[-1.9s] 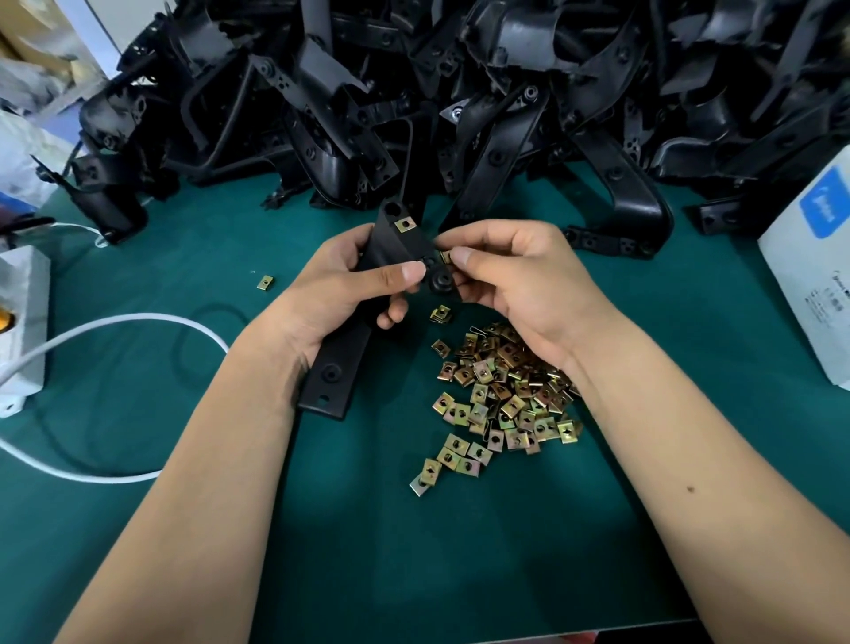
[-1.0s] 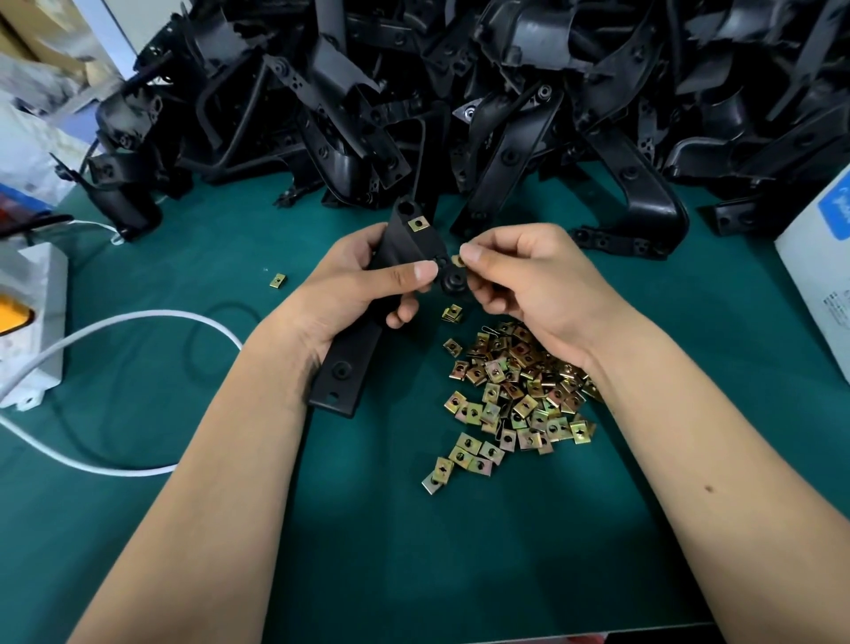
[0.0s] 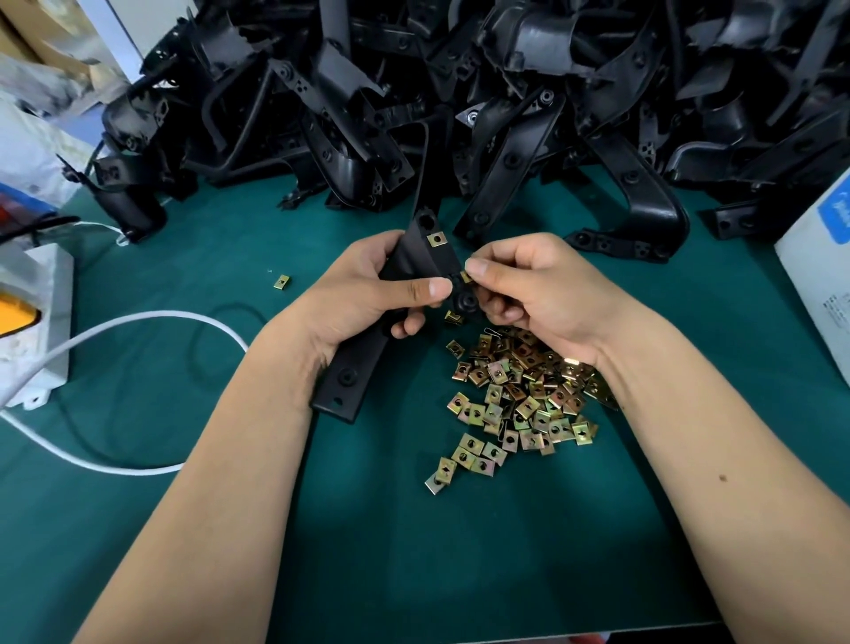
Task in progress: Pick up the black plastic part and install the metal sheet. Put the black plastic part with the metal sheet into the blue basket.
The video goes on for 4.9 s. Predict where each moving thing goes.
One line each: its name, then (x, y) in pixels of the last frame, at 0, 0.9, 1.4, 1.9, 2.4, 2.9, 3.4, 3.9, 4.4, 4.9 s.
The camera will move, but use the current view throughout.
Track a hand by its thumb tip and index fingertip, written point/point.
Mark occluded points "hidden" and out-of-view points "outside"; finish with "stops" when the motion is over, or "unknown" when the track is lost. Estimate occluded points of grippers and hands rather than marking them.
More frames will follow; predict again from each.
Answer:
black plastic bracket: (385, 308) (405, 300) (737, 258) outside outside hidden hidden hidden hidden hidden
black plastic bracket: hidden hidden hidden hidden hidden hidden hidden (403, 171) (318, 227) (362, 239)
brass metal clip: (467, 276) (462, 251) hidden hidden hidden hidden hidden hidden hidden hidden
left hand: (448, 288)/(440, 269) (428, 228)/(425, 250) outside/(821, 154) outside outside outside (526, 196)/(522, 223) (326, 230)/(336, 244) (309, 179)/(330, 186) (326, 165)/(391, 195)
right hand: (469, 272)/(468, 286) (443, 265)/(456, 259) (834, 165)/(833, 200) outside outside outside (543, 201)/(533, 201) (417, 224)/(414, 195) (377, 324)/(400, 307) (410, 414)/(412, 402)

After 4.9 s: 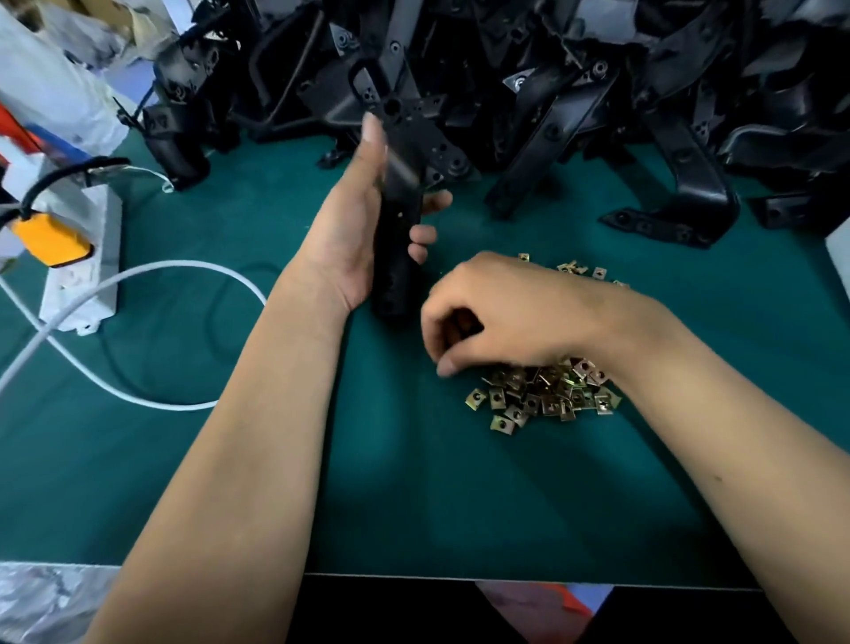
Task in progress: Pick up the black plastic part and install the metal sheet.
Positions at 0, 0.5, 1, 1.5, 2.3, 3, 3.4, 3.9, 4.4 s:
black plastic bracket: (401, 199) (404, 206) (445, 263) (440, 264) (435, 260) (412, 250) (402, 247) (418, 246) (415, 247)
brass metal clip: hidden (455, 277) (480, 252) (507, 225) (503, 228) (465, 208) (450, 193) (459, 209) (454, 218)
brass metal clip: hidden hidden hidden hidden hidden (464, 289) (464, 289) (472, 258) hidden
left hand: (375, 119)/(433, 157) (407, 179)/(440, 167) (447, 237)/(487, 201) (489, 230)/(485, 194) (487, 238)/(479, 194) (461, 216)/(444, 183) (448, 201)/(429, 183) (464, 272)/(449, 197) (452, 269)/(447, 223)
right hand: (435, 372)/(438, 361) (451, 273)/(453, 273) (489, 248)/(474, 236) (516, 229)/(508, 218) (513, 234)/(507, 224) (492, 218)/(492, 227) (457, 297)/(468, 276) (473, 266)/(483, 261) (511, 233)/(512, 225)

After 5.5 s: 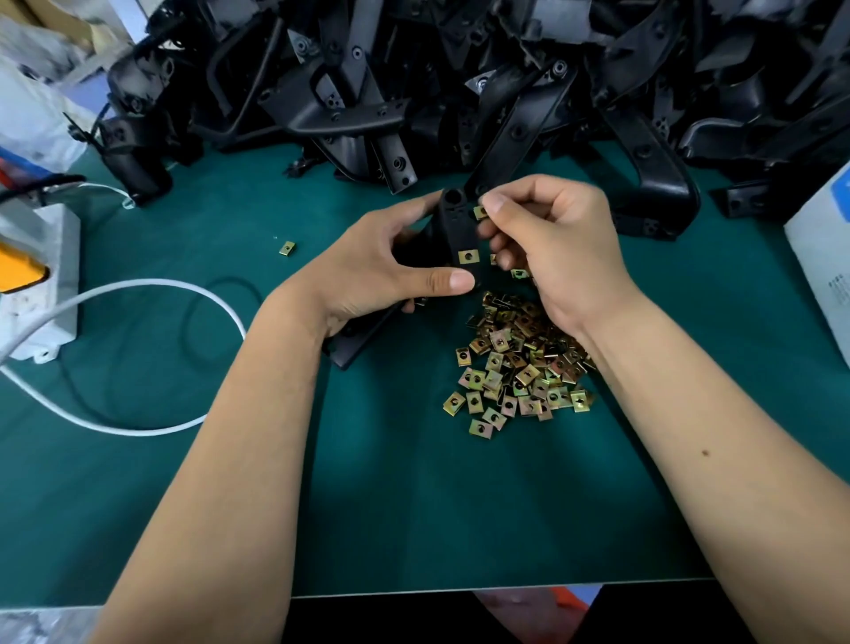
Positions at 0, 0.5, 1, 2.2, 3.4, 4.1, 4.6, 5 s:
black plastic bracket: (422, 255) (432, 256) (431, 254) (438, 249) (449, 247) (455, 232) outside outside
brass metal clip: (467, 256) (478, 262) (477, 259) (483, 258) hidden (487, 246) hidden hidden
left hand: (474, 274)/(471, 199) (487, 274)/(485, 201) (487, 269)/(487, 204) (492, 273)/(488, 201) (509, 279)/(452, 184) (513, 274)/(440, 165) outside outside
right hand: (489, 204)/(483, 211) (482, 206)/(492, 199) (493, 202)/(502, 188) (490, 200)/(486, 205) (489, 214)/(473, 241) (507, 191)/(491, 210) outside outside

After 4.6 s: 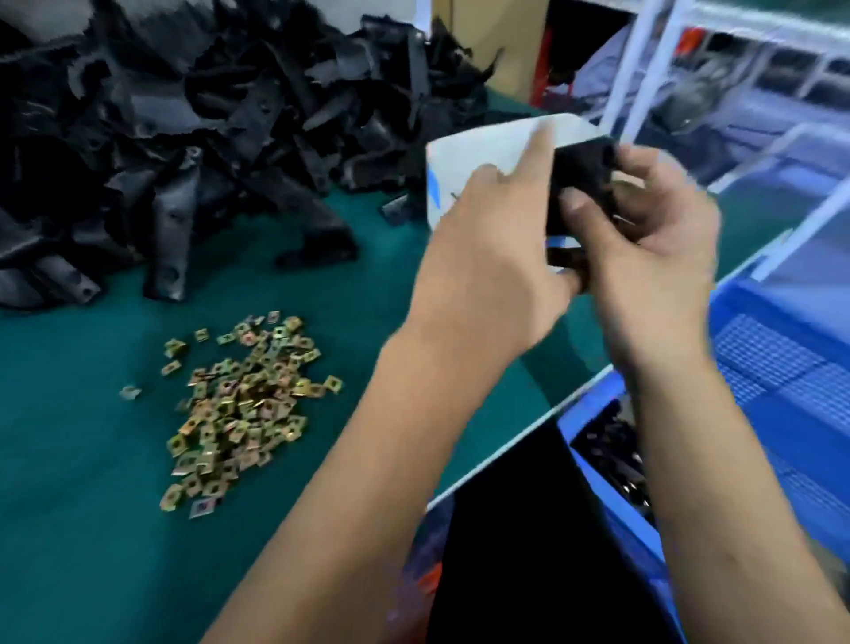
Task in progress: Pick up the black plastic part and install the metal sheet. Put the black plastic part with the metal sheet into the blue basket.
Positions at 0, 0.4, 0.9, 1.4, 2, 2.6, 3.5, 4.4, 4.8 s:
black plastic bracket: (574, 193) (775, 450) (735, 491) hidden hidden hidden hidden hidden hidden
black plastic bracket: outside outside outside outside outside (14, 300) (122, 384) (149, 378) (104, 364)
brass metal clip: hidden hidden hidden hidden hidden hidden (149, 287) (140, 299) (56, 284)
left hand: (575, 264)/(543, 126) (756, 445)/(746, 419) (750, 443)/(749, 431) (532, 183)/(544, 183) outside outside (111, 319)/(126, 304) (148, 317)/(151, 290) (84, 302)/(71, 298)
right hand: (575, 199)/(590, 167) (790, 462)/(804, 461) (746, 476)/(742, 471) (555, 171)/(536, 155) (88, 302)/(42, 243) (27, 321)/outside (164, 283)/(147, 286) (159, 290)/(139, 293) (168, 349)/(164, 339)

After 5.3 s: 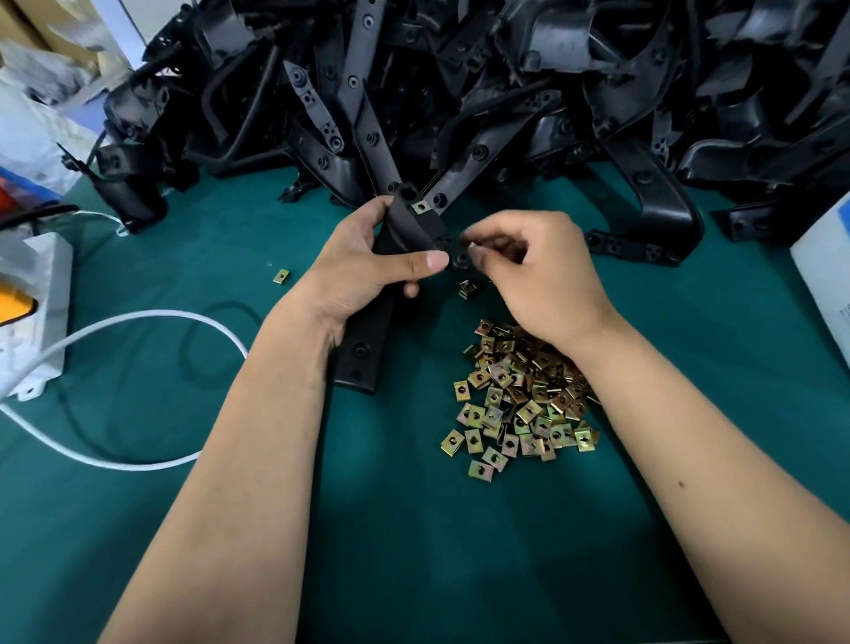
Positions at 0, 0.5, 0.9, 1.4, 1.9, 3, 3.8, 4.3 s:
black plastic bracket: (382, 285) (395, 287) (414, 286) (416, 285) (442, 261) outside hidden hidden
brass metal clip: (421, 207) (438, 208) (450, 202) (437, 196) (497, 159) hidden hidden hidden
brass metal clip: (471, 247) (471, 234) (484, 229) (470, 230) (535, 202) hidden hidden hidden
left hand: (448, 262)/(425, 223) (461, 265)/(443, 221) (477, 260)/(451, 223) (470, 252)/(439, 221) (492, 171)/(508, 166) outside (709, 238)/(728, 236) (346, 225)/(353, 225)
right hand: (472, 253)/(461, 236) (468, 240)/(474, 231) (483, 227)/(486, 230) (502, 208)/(478, 227) (511, 213)/(540, 204) outside (742, 226)/(736, 206) (437, 209)/(442, 205)

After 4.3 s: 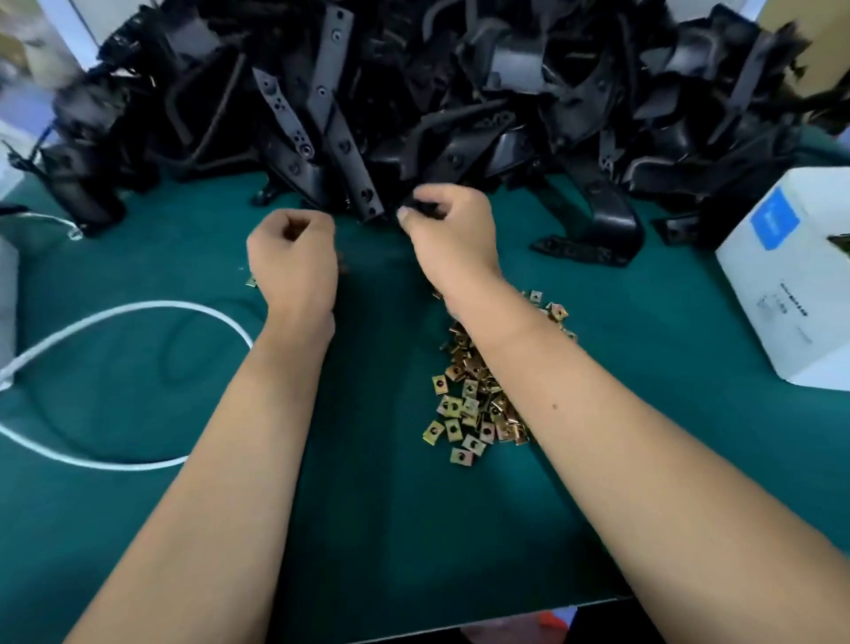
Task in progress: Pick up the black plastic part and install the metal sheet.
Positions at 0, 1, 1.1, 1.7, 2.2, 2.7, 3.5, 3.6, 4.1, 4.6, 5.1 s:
black plastic bracket: (454, 159) (308, 206) (332, 203) (318, 243) (306, 278) stops
black plastic bracket: hidden hidden hidden (419, 209) (282, 168) (353, 214) (343, 222) (342, 222) (341, 223) (345, 222) (353, 214)
brass metal clip: (433, 432) (433, 432) (429, 415) (426, 318) (467, 234) (436, 233) (426, 253) (424, 255) (421, 256) (420, 258) (417, 267)
left hand: (321, 229)/(328, 228) (331, 217)/(250, 164) (359, 229)/(267, 150) (435, 233)/(410, 197) (290, 170)/(283, 152) (363, 201)/(350, 207) (353, 212)/(339, 218) (352, 212)/(336, 219) (353, 211)/(332, 218) (358, 211)/(336, 216) (365, 208)/(339, 217)
right hand: (409, 214)/(413, 210) (412, 425)/(404, 390) (415, 418)/(417, 399) (424, 318)/(436, 318) (466, 245)/(459, 234) (442, 241)/(441, 234) (429, 264)/(425, 246) (428, 265)/(425, 249) (429, 259)/(427, 254) (426, 261)/(425, 250) (421, 264)/(438, 251)

